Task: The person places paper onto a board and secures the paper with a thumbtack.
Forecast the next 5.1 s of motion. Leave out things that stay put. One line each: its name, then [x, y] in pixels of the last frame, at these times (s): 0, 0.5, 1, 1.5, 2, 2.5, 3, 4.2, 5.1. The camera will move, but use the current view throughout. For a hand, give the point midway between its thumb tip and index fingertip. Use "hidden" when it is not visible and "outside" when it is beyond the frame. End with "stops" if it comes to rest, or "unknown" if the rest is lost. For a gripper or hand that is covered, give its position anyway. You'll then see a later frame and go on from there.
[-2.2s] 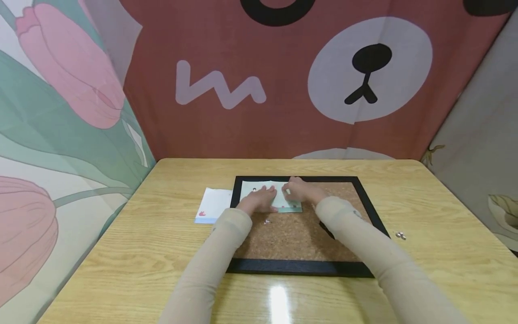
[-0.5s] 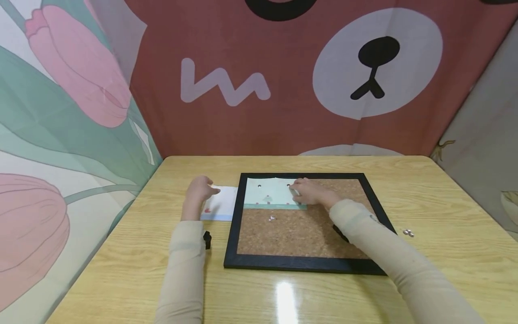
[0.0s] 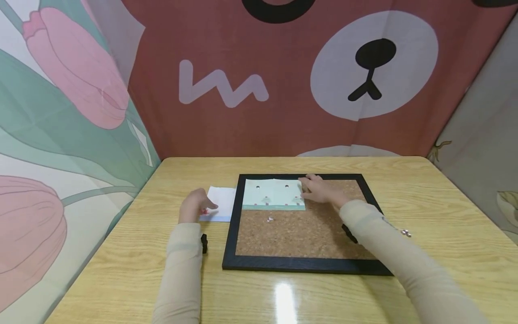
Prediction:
white note paper with blue stripe and pink drawing: [219, 204] [219, 204] [218, 205] [218, 204] [217, 205] [216, 204] [215, 200] [229, 186] hidden
left hand: [213, 208] [212, 213] [210, 212] [209, 211] [207, 211] [203, 207] [197, 204] [216, 193] unknown
right hand: [302, 187] [328, 186] [351, 187] unknown

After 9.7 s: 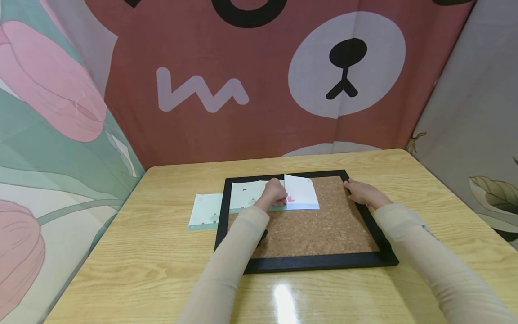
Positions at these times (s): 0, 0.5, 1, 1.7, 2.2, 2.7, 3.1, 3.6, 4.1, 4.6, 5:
left hand: [287, 196] [290, 196] [297, 193] [302, 207] [299, 207] [298, 206] [299, 203] [300, 194] stops

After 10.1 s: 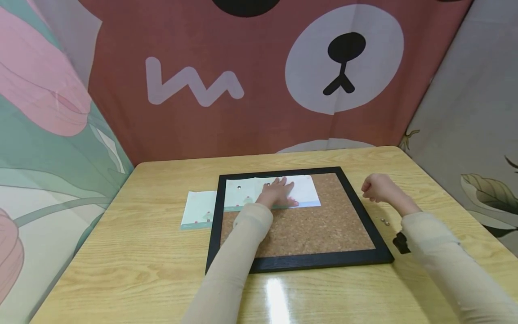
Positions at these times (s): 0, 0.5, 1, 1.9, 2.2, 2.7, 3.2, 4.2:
small metal thumbtack: [363, 195] [350, 189] [336, 182] [322, 184] [318, 183] [312, 182] [308, 180] [300, 181]
right hand: [367, 195] [354, 189] [339, 183] [325, 185] [321, 185] [314, 183] [311, 181] [303, 182]

